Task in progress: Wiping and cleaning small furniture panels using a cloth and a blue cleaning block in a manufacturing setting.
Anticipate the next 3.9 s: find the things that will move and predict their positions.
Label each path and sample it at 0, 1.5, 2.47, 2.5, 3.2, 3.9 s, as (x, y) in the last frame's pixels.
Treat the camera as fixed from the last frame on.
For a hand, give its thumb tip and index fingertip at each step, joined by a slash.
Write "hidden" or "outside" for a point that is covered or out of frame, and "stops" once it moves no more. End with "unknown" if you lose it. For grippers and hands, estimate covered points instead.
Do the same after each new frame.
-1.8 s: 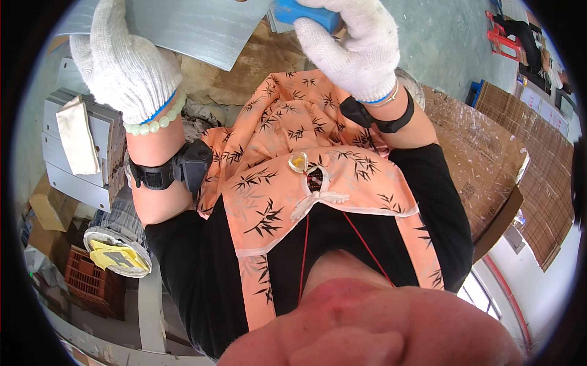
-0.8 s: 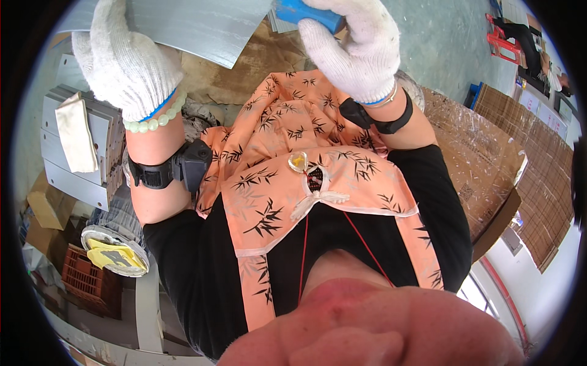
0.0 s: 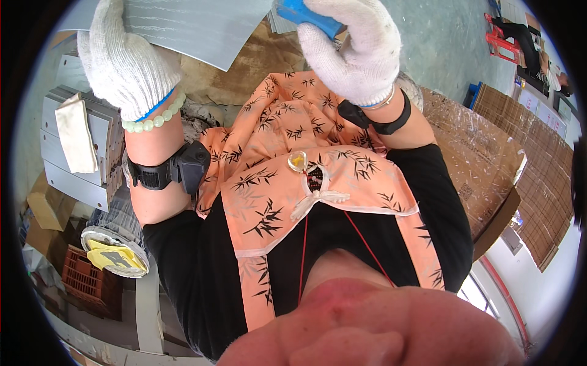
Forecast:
blue cleaning block: (309, 15) (317, 16) hidden hidden (260, 29) outside
curved grey furniture panel: (172, 20) (176, 22) (195, 20) (204, 14) outside (195, 18)
right hand: (310, 24)/outside (312, 22)/outside outside outside (280, 32)/(250, 7) outside

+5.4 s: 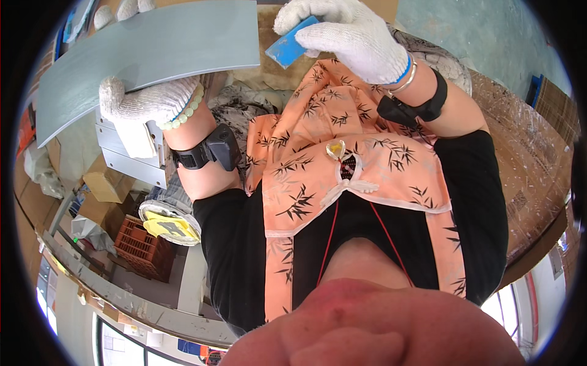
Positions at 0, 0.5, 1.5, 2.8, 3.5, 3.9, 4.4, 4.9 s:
blue cleaning block: (292, 43) (290, 48) (288, 46) (290, 40) (291, 45) (290, 43) (317, 15) outside
curved grey furniture panel: (142, 53) (143, 53) (145, 51) (149, 48) (151, 49) (144, 54) (97, 90) (160, 25)
left hand: (105, 91)/(108, 16) (103, 100)/(104, 19) (103, 103)/(105, 20) (105, 101)/(110, 28) (101, 112)/(110, 33) (104, 93)/(108, 22) (138, 80)/(122, 17) outside
right hand: (301, 37)/(284, 31) (294, 43)/(280, 38) (291, 40)/(280, 39) (291, 42)/(287, 28) (290, 47)/(287, 33) (298, 44)/(290, 27) (314, 19)/(309, 5) outside

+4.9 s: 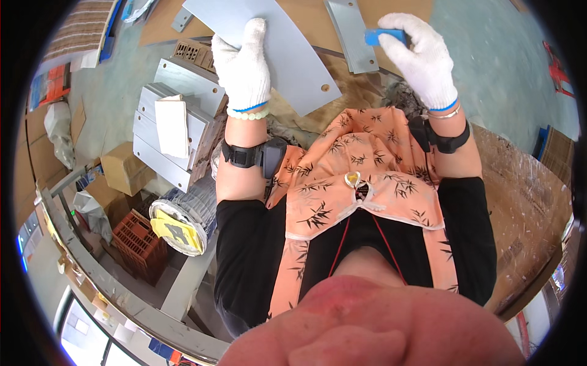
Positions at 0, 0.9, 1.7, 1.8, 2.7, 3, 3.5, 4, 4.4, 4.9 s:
blue cleaning block: (385, 38) (399, 54) (412, 41) (409, 40) (400, 37) (389, 16) (268, 53) (172, 204) (176, 223) (180, 225)
curved grey furniture panel: (261, 41) (339, 35) (352, 34) (346, 34) (342, 25) stops
left hand: (259, 22)/(240, 16) (328, 26)/(316, 15) (346, 84)/(324, 59) (340, 81)/(320, 57) (329, 74)/(323, 66) (339, 83)/(339, 77) (363, 173)/(399, 153) (129, 324)/(126, 333) (98, 284)/(89, 285) (89, 246)/(82, 240)
right hand: (387, 38)/(385, 23) (401, 56)/(399, 41) (421, 37)/(423, 28) (420, 38)/(420, 28) (391, 40)/(395, 23) (386, 22)/(388, 8) (284, 39)/(280, 37) (166, 192)/(169, 185) (173, 220)/(176, 210) (173, 221)/(174, 211)

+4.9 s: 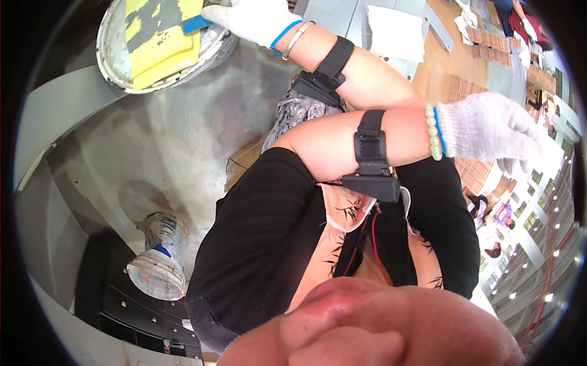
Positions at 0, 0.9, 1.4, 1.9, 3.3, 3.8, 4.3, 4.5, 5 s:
blue cleaning block: (197, 23) (225, 25) stops
curved grey furniture panel: (406, 59) (406, 59) (406, 59) (417, 76) (421, 17) (440, 64) (453, 133) (456, 138) (464, 150)
folded white cloth: (396, 34) (396, 34) (396, 34) (396, 34) (405, 48) (416, 96) (435, 155) (444, 146) (438, 152)
left hand: (535, 157)/(535, 163) (469, 190)/(470, 189) (461, 179)/(461, 176) (471, 137)/(470, 131) outside/(454, 16) (462, 42)/(457, 41) (474, 81)/(481, 109) (476, 114)/(474, 146) (473, 108)/(473, 132)
right hand: (210, 8)/(217, 5) (395, 70)/(395, 71) (379, 63)/(379, 64) (412, 89)/(406, 83) (442, 61)/(436, 57) (414, 117)/(415, 99) (433, 169)/(439, 160) (430, 145)/(440, 143) (425, 149)/(442, 145)

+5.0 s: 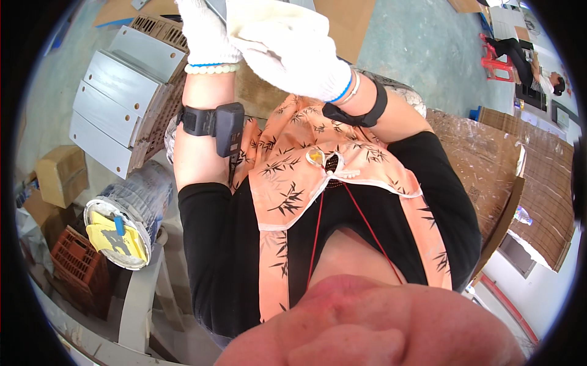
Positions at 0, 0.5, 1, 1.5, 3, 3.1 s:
curved grey furniture panel: (218, 9) (236, 21) (217, 12) (215, 10) (221, 17) (221, 18)
folded white cloth: (271, 18) (315, 43) (309, 45) (307, 53) (300, 60) (301, 60)
left hand: outside outside outside (135, 7)/outside (139, 13)/outside (136, 14)/outside
right hand: (244, 56)/(230, 35) (329, 12)/(318, 2) (308, 36)/(300, 11) (309, 35)/(281, 15) (295, 36)/(276, 20) (296, 36)/(276, 20)

